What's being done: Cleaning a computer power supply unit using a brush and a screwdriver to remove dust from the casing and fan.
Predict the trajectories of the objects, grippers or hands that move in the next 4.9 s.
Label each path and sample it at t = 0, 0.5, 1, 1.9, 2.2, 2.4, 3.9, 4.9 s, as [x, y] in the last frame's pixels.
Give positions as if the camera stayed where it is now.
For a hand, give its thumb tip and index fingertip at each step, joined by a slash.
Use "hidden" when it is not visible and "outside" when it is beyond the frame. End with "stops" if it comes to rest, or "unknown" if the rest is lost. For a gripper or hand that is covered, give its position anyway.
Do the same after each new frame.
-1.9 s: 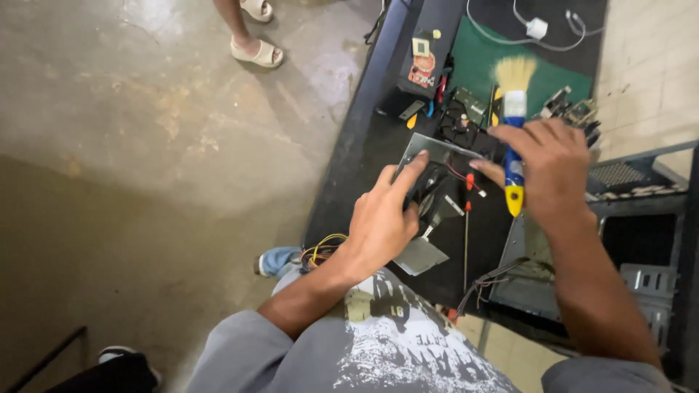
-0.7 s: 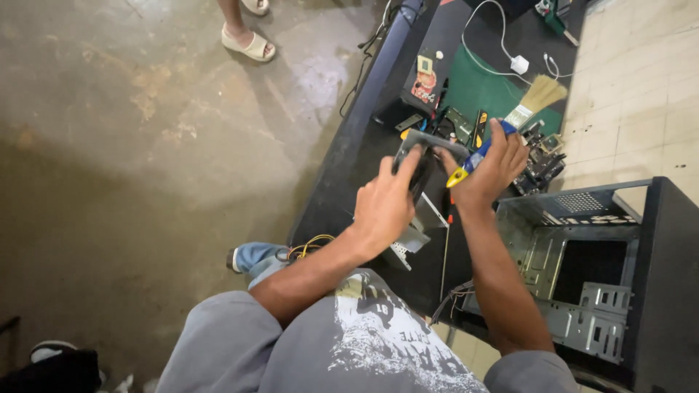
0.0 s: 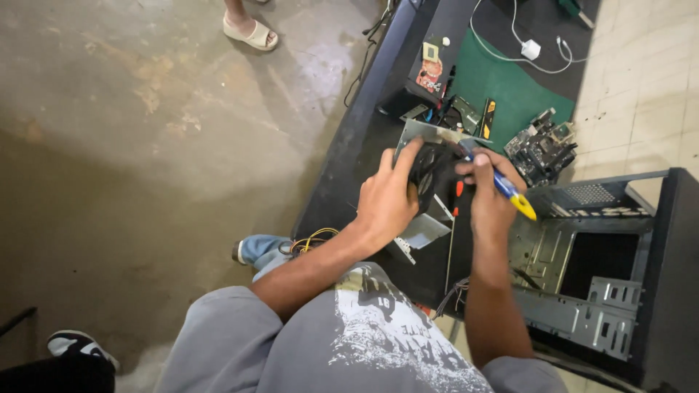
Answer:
blue and yellow paintbrush: [488, 171] [503, 174] [564, 198] [533, 136] [572, 126] [562, 126] [542, 132] [512, 209]
metal power supply cover with black fan: [426, 180] [435, 180] [429, 181] [437, 199] [442, 199] [440, 200] [426, 203] [422, 179]
left hand: [408, 188]/[421, 141] [414, 188]/[431, 138] [405, 181]/[418, 128] [412, 191]/[429, 137] [405, 188]/[429, 140] [404, 191]/[429, 143] [430, 198]/[426, 152] [432, 210]/[413, 137]
right hand: [481, 157]/[474, 152] [507, 161]/[499, 154] [562, 179]/[559, 184] [478, 155]/[525, 121] [509, 153]/[556, 115] [488, 151]/[546, 111] [460, 149]/[515, 128] [498, 192]/[482, 196]

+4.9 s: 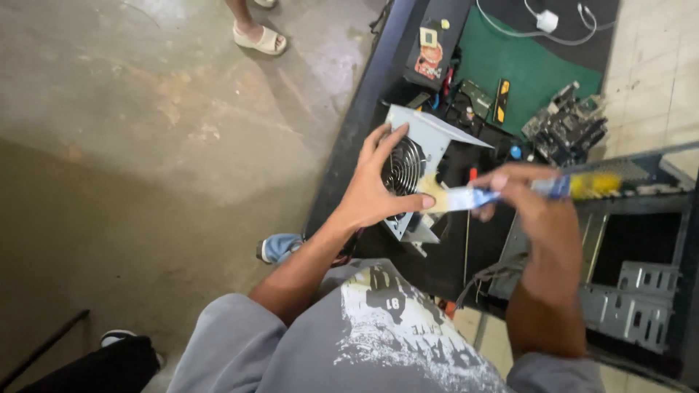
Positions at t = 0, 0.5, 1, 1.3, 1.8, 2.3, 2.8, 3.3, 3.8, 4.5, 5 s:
blue and yellow paintbrush: [513, 192] [483, 203] [492, 214] [417, 227] [440, 202] [443, 210] [499, 197] [435, 211] [434, 219] [422, 229] [439, 193]
metal power supply cover with black fan: [417, 169] [403, 173] [375, 151] [400, 156] [425, 127] [417, 125] [394, 115] [415, 131] [430, 147] [441, 139] [443, 129]
left hand: [428, 200]/[406, 127] [391, 173]/[400, 125] [322, 175]/[352, 112] [340, 130]/[370, 93] [341, 157]/[410, 152] [354, 144]/[368, 114] [320, 131]/[358, 106] [347, 143]/[381, 122] [361, 149]/[402, 115] [373, 157]/[401, 112] [370, 151]/[392, 104]
right hand: [497, 176]/[480, 181] [474, 198]/[457, 192] [468, 199]/[457, 193] [431, 200]/[417, 181] [438, 174]/[432, 169] [457, 172]/[432, 185] [496, 191]/[495, 173] [420, 203]/[417, 191] [418, 204]/[415, 193] [413, 221]/[404, 211] [414, 175]/[412, 165]

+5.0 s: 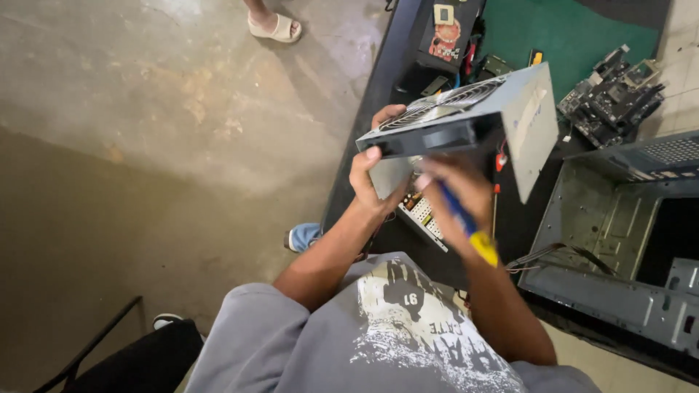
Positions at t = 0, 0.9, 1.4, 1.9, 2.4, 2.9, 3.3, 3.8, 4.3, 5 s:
blue and yellow paintbrush: [450, 199] [453, 172] [437, 179] [428, 197] [423, 198] [462, 146] [511, 123] [479, 134] [440, 209] [473, 163]
metal power supply cover with black fan: [453, 129] [456, 108] [442, 91] [453, 99] [452, 91] [428, 78] [413, 76] [394, 93] [392, 96] [401, 106]
left hand: [375, 157]/[399, 104] [375, 142]/[406, 92] [365, 132]/[395, 101] [365, 139]/[390, 91] [347, 146]/[373, 86] [333, 127]/[365, 94] [381, 142]/[376, 102] [396, 159]/[371, 121] [387, 160]/[370, 126] [393, 157]/[393, 127]
right hand: [423, 181]/[420, 170] [424, 153]/[436, 151] [406, 164]/[419, 157] [400, 174]/[413, 168] [385, 178]/[400, 170] [430, 122]/[440, 116] [466, 109]/[478, 103] [448, 126]/[462, 107] [416, 192]/[418, 178] [434, 169]/[434, 144]

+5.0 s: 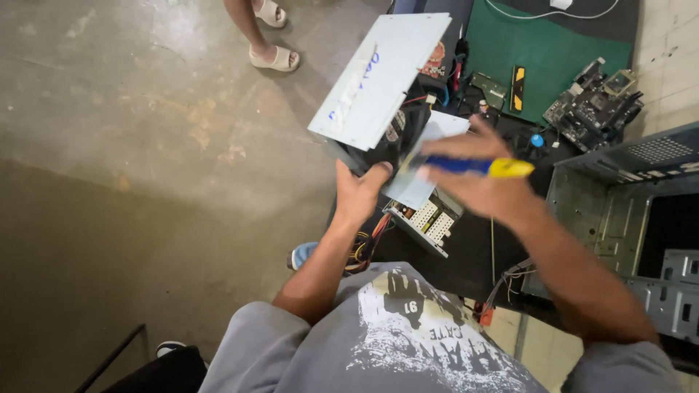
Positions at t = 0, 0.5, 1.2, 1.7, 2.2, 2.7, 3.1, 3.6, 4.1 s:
blue and yellow paintbrush: [459, 165] [517, 173] [580, 161] [577, 175] [600, 158] [563, 203] [615, 216] [557, 210] [552, 216]
metal power supply cover with black fan: [391, 118] [413, 134] [399, 165] [409, 175] [415, 173] [406, 173] [454, 197] [451, 189] [448, 185]
left hand: [387, 166]/[385, 137] [395, 173]/[391, 153] [369, 168]/[377, 145] [377, 181]/[383, 166] [383, 180]/[387, 171] [379, 180]/[383, 172] [421, 196]/[422, 195] [420, 197]/[415, 194] [417, 190]/[411, 188]
right hand: [424, 173]/[422, 149] [479, 156]/[480, 149] [539, 149]/[550, 131] [514, 171]/[504, 171] [532, 148]/[531, 139] [504, 196]/[492, 191] [552, 231]/[540, 224] [514, 210]/[505, 183] [504, 200]/[502, 182]

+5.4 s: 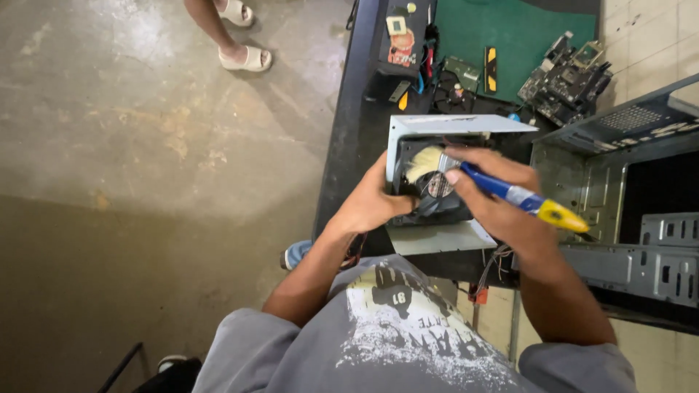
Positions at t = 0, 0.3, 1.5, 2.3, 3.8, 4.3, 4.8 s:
blue and yellow paintbrush: [491, 186] [534, 187] [468, 189] [481, 177] [482, 168] [483, 174] [472, 163]
metal power supply cover with black fan: [439, 183] [438, 178] [438, 193] [449, 199] [446, 198] [442, 197] [444, 187]
left hand: [420, 202]/[424, 157] [409, 189]/[404, 143] [412, 198]/[412, 159] [421, 200]/[421, 164] [420, 199]/[417, 163] [413, 198]/[414, 161] [414, 191]/[417, 155]
right hand: [446, 174]/[445, 157] [488, 166]/[488, 150] [432, 180]/[426, 166] [446, 188]/[442, 168] [437, 177]/[442, 172] [437, 178]/[439, 171] [428, 168]/[430, 155]

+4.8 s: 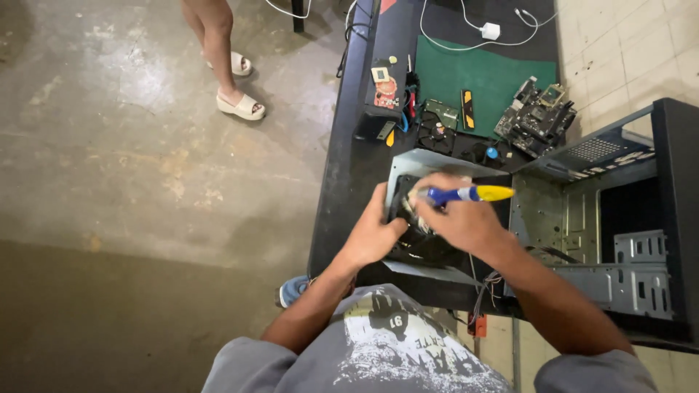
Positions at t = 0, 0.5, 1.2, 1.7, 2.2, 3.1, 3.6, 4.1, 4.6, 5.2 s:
blue and yellow paintbrush: [453, 195] [466, 199] [457, 220] [462, 215] [460, 220] [461, 226] [456, 224] [454, 210] [453, 203] [476, 200]
metal power supply cover with black fan: [430, 218] [431, 223] [420, 221] [420, 223] [419, 225] [416, 226] [419, 223] [421, 224] [419, 225] [423, 217]
left hand: [403, 223]/[403, 190] [403, 222]/[404, 189] [398, 237]/[396, 194] [401, 230]/[399, 192] [399, 226]/[395, 192] [399, 225]/[398, 192] [403, 223]/[397, 193] [402, 224]/[398, 193] [402, 224]/[395, 194] [400, 217]/[397, 185]
right hand: [414, 201]/[415, 189] [420, 201]/[419, 188] [409, 213]/[408, 203] [417, 207]/[415, 194] [420, 207]/[416, 195] [412, 217]/[407, 206] [412, 214]/[408, 205] [416, 209]/[412, 200] [416, 205]/[414, 193] [421, 201]/[420, 189]

